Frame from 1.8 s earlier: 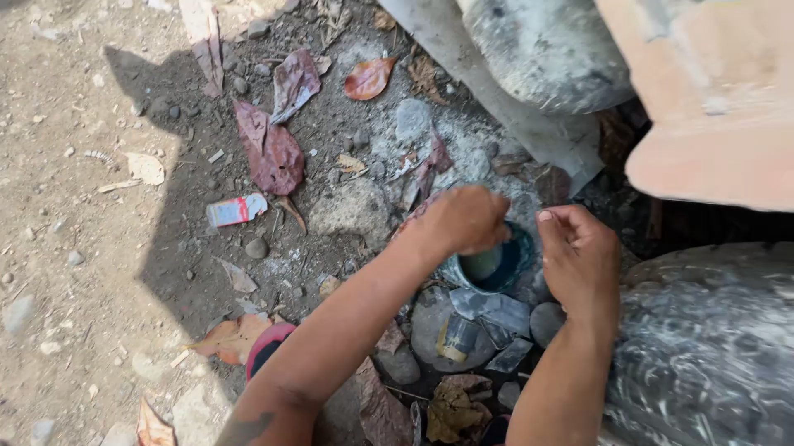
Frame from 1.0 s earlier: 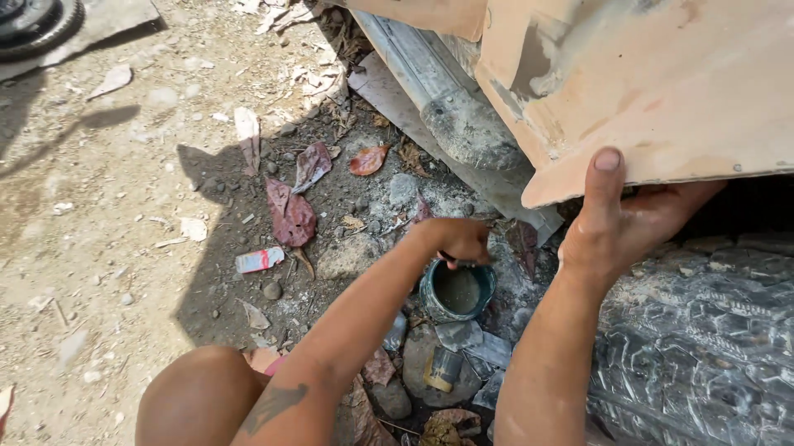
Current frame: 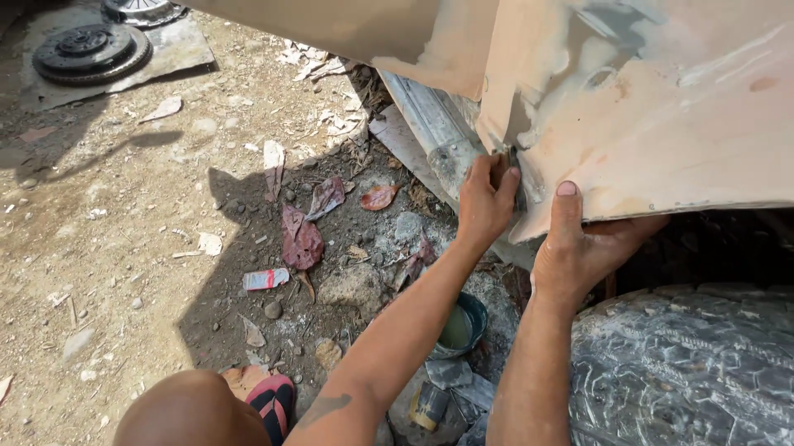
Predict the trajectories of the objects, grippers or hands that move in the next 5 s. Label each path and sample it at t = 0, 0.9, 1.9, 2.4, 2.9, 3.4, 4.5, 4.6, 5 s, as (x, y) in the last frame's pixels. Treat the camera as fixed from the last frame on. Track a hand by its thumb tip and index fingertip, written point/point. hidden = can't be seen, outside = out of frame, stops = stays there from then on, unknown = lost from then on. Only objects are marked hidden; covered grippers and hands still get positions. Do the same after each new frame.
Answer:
sanding block wrapped in gray sandpaper: (515, 171) (491, 150) (453, 123) (456, 145) (465, 139) (492, 158) (502, 164) (487, 154) (472, 143)
left hand: (513, 174)/(501, 163) (495, 160)/(479, 154) (453, 129)/(444, 126) (459, 153)/(452, 145) (470, 146)/(462, 135) (498, 172)/(492, 150) (497, 187)/(502, 167) (483, 171)/(486, 150) (475, 160)/(470, 139)
right hand: (573, 195)/(651, 174) (559, 213)/(625, 183) (521, 114)/(588, 112) (588, 196)/(619, 191) (613, 210)/(686, 206) (634, 194)/(686, 196) (560, 156)/(619, 152) (565, 162)/(622, 156) (552, 155)/(603, 145)

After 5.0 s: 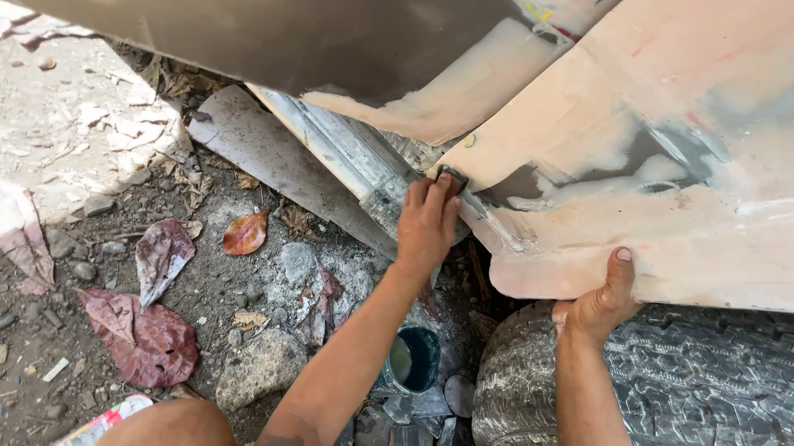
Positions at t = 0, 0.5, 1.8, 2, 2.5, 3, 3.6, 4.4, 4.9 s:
sanding block wrapped in gray sandpaper: (450, 181) (460, 184) (423, 171) (425, 178) (429, 165) (426, 173) (455, 213) (456, 220) (430, 192)
left hand: (457, 200)/(448, 177) (471, 190)/(449, 178) (432, 181)/(420, 170) (436, 186)/(421, 172) (432, 177)/(420, 157) (433, 185)/(422, 169) (452, 212)/(444, 205) (452, 218)/(445, 209) (434, 194)/(429, 184)
right hand: (619, 241)/(648, 231) (613, 243)/(606, 245) (622, 246)/(623, 243) (617, 251)/(628, 239) (619, 246)/(623, 238) (619, 245)/(638, 231) (613, 241)/(626, 229) (616, 244)/(632, 236) (618, 244)/(641, 241)

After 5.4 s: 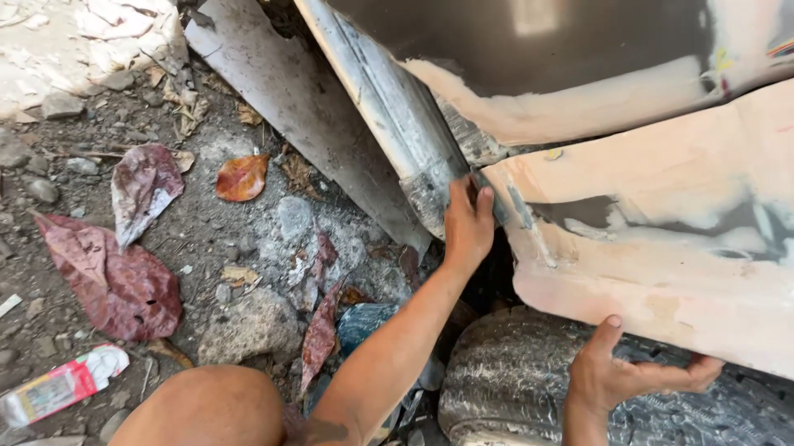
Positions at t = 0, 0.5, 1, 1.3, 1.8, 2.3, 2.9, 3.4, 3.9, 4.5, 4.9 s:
sanding block wrapped in gray sandpaper: (486, 196) (483, 208) (504, 237) (487, 191) (495, 237) (491, 229) (484, 209) (485, 214) (489, 213) (477, 209) (476, 212)
left hand: (488, 192)/(470, 179) (495, 211)/(483, 195) (507, 232)/(497, 224) (499, 196)/(480, 180) (491, 231)/(496, 218) (484, 219)/(492, 211) (476, 201)/(482, 192) (478, 205)/(484, 194) (482, 203)/(489, 193) (469, 197)/(472, 188) (470, 205)/(477, 196)
right hand: (624, 312)/(717, 350) (569, 386)/(619, 384) (584, 246)/(619, 183) (573, 248)/(591, 189) (579, 250)/(591, 195) (587, 249)/(593, 199) (587, 251)/(595, 200) (579, 248)/(603, 191) (561, 229)/(644, 171) (562, 268)/(566, 219) (690, 322)/outside

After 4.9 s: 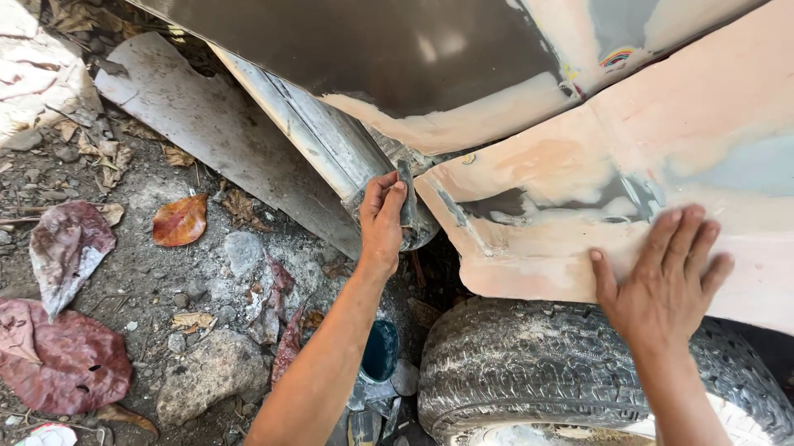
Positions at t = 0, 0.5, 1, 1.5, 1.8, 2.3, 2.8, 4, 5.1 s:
sanding block wrapped in gray sandpaper: (406, 193) (429, 204) (479, 250) (496, 267) (526, 282) (543, 287) (541, 290) stops
left hand: (399, 188)/(404, 178) (423, 198)/(427, 185) (477, 264)/(483, 235) (481, 282)/(504, 260) (514, 299)/(532, 278) (528, 306)/(545, 280) stops
right hand: (596, 250)/(677, 216) (479, 322)/(502, 271) (563, 317)/(608, 256) (564, 277)/(605, 257) (559, 276)/(598, 254) (654, 279)/(741, 271) (587, 299)/(670, 266) (534, 325)/(594, 299) (589, 331)/(649, 324)

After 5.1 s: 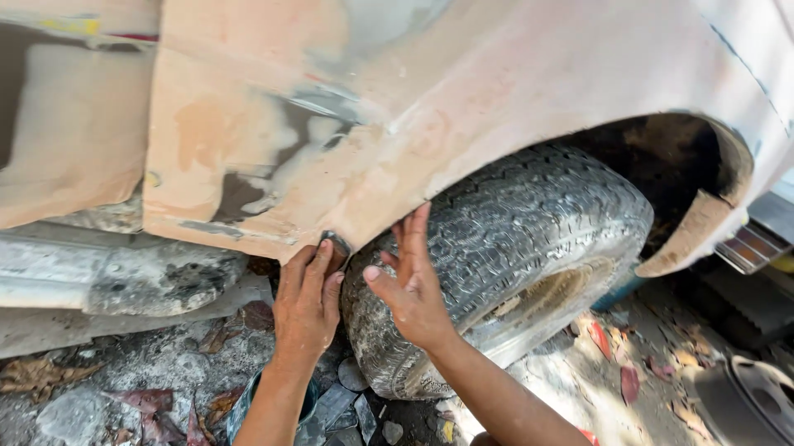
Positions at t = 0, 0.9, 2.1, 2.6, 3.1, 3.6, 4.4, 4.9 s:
sanding block wrapped in gray sandpaper: (334, 250) (349, 244) (344, 244) (341, 247) (342, 250) (338, 256) (455, 224) (454, 231)
left hand: (338, 272)/(329, 237) (353, 263)/(345, 230) (349, 265)/(339, 230) (349, 268)/(339, 235) (347, 270)/(339, 235) (340, 276)/(332, 241) (432, 238)/(439, 220) (439, 259)/(470, 222)
right hand: (362, 270)/(429, 198) (366, 284)/(419, 213) (420, 236)/(474, 176) (494, 170)/(533, 135) (399, 222)/(458, 181) (452, 144)/(506, 129) (482, 239)/(457, 211) (466, 239)/(437, 218)

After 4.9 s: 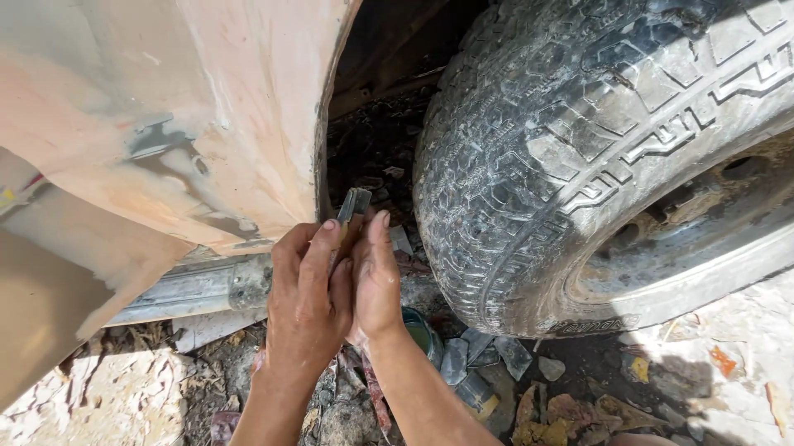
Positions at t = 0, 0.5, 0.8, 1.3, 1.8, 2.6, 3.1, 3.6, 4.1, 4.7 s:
sanding block wrapped in gray sandpaper: (351, 223) (371, 219) (351, 214) (346, 209) (350, 230) (343, 193) (338, 214) (343, 184) (348, 159) (331, 221)
left hand: (340, 264)/(332, 222) (367, 298)/(356, 263) (315, 319)/(287, 267) (330, 299)/(322, 235) (335, 300)/(327, 236) (340, 298)/(327, 236) (341, 297)/(326, 234) (339, 303)/(320, 240) stops
right hand: (387, 220)/(339, 207) (380, 218)/(363, 196) (356, 223)/(349, 184) (351, 208)/(344, 175) (349, 238)/(350, 212) (346, 205)/(345, 161) (320, 235)/(349, 199) (331, 200)/(351, 158) (339, 180)/(357, 132) (322, 238)/(339, 203)

